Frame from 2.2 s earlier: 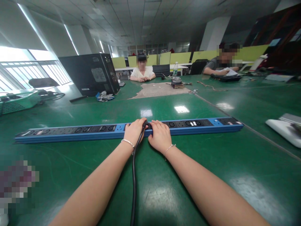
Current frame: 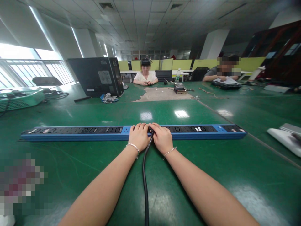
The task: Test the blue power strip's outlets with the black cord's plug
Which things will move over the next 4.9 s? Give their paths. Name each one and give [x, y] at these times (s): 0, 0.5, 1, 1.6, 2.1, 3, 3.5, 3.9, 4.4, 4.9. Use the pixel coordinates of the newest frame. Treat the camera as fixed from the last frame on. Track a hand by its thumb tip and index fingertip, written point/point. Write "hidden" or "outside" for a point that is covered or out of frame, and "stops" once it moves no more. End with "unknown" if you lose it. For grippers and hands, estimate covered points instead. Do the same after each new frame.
black power cord with plug: [152, 131] [151, 132] [190, 120] [187, 125] [185, 128] [187, 127] [216, 124] [214, 124] [211, 127] [212, 127]
right hand: [154, 131]/[148, 125] [153, 131]/[147, 126] [191, 121]/[190, 116] [188, 127]/[186, 122] [187, 130]/[185, 124] [185, 128]/[185, 123] [219, 124]/[218, 120] [216, 126]/[215, 121] [212, 128]/[212, 123] [212, 128]/[212, 125]

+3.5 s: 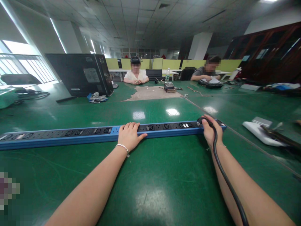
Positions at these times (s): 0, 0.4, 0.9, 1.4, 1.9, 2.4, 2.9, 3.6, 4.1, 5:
black power cord with plug: [201, 120] [200, 120] [197, 123] [198, 123] [210, 119] [205, 122] [205, 123] [200, 121] [198, 121] [198, 123]
right hand: [203, 120]/[203, 116] [201, 121]/[200, 117] [198, 124]/[198, 120] [198, 124]/[198, 121] [214, 120]/[212, 120] [206, 123]/[206, 120] [206, 124]/[206, 121] [202, 121]/[203, 120] [198, 122]/[199, 119] unknown

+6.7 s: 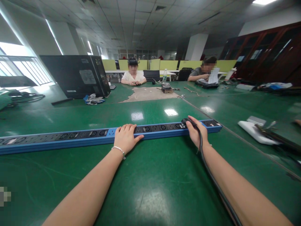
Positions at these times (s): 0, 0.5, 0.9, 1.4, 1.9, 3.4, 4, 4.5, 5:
black power cord with plug: [186, 121] [172, 123] [172, 124] [172, 125] [173, 126] [139, 128] stops
left hand: [143, 135]/[137, 126] [143, 135]/[137, 126] [143, 135]/[137, 126] [143, 135]/[137, 126] [143, 135]/[137, 126] [135, 131]/[138, 121] [139, 130]/[143, 124] stops
right hand: [189, 121]/[189, 117] [173, 124]/[173, 120] [171, 126]/[171, 122] [170, 126]/[171, 122] [169, 125]/[171, 122] [136, 129]/[137, 125] [143, 139]/[141, 125] [141, 135]/[141, 126] [141, 135]/[141, 126]

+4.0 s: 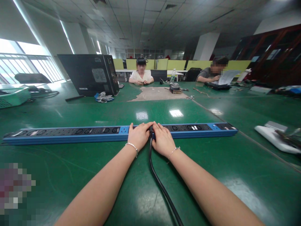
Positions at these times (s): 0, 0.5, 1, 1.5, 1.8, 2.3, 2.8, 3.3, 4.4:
black power cord with plug: [151, 129] [151, 129] [151, 129] [150, 128] [135, 116] [122, 124] [122, 126] [122, 129] [123, 129]
left hand: [150, 130]/[154, 123] [150, 130]/[154, 123] [149, 129]/[153, 123] [150, 128]/[152, 121] [137, 117]/[136, 111] [127, 127]/[126, 122] [126, 129]/[126, 124] [127, 132]/[126, 125] [128, 129]/[127, 125]

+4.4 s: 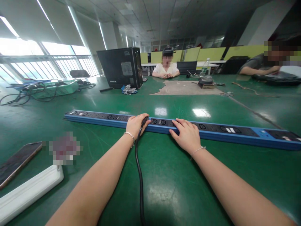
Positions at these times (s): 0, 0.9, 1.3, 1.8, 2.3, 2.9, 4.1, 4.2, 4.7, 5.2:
black power cord with plug: [145, 120] [125, 114] [112, 111] [120, 114] [120, 114] [118, 113] [120, 117] [120, 116] [120, 117] [113, 110]
left hand: [150, 121]/[149, 116] [129, 114]/[129, 111] [118, 112]/[117, 109] [124, 116]/[125, 112] [125, 116]/[124, 112] [123, 115]/[123, 111] [124, 119]/[125, 114] [124, 119]/[125, 114] [123, 120]/[125, 114] [118, 112]/[117, 107]

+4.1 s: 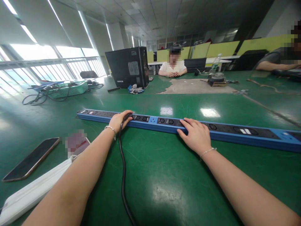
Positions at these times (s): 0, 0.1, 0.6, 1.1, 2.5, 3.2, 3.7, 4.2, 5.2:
black power cord with plug: [128, 116] [128, 115] [128, 116] [121, 109] [152, 119] [146, 111] [178, 118] [179, 119] [181, 124]
left hand: [132, 118]/[132, 113] [132, 118]/[132, 113] [131, 118]/[132, 113] [126, 111]/[125, 106] [156, 122]/[155, 116] [150, 112]/[149, 107] [181, 121]/[182, 115] [182, 122]/[181, 117] [176, 125]/[179, 118]
right hand: [179, 129]/[181, 121] [180, 129]/[180, 121] [180, 129]/[180, 121] [179, 129]/[180, 121] [181, 130]/[183, 119] [187, 131]/[183, 119] [199, 128]/[191, 116] [196, 127]/[189, 118] [180, 127]/[176, 118]

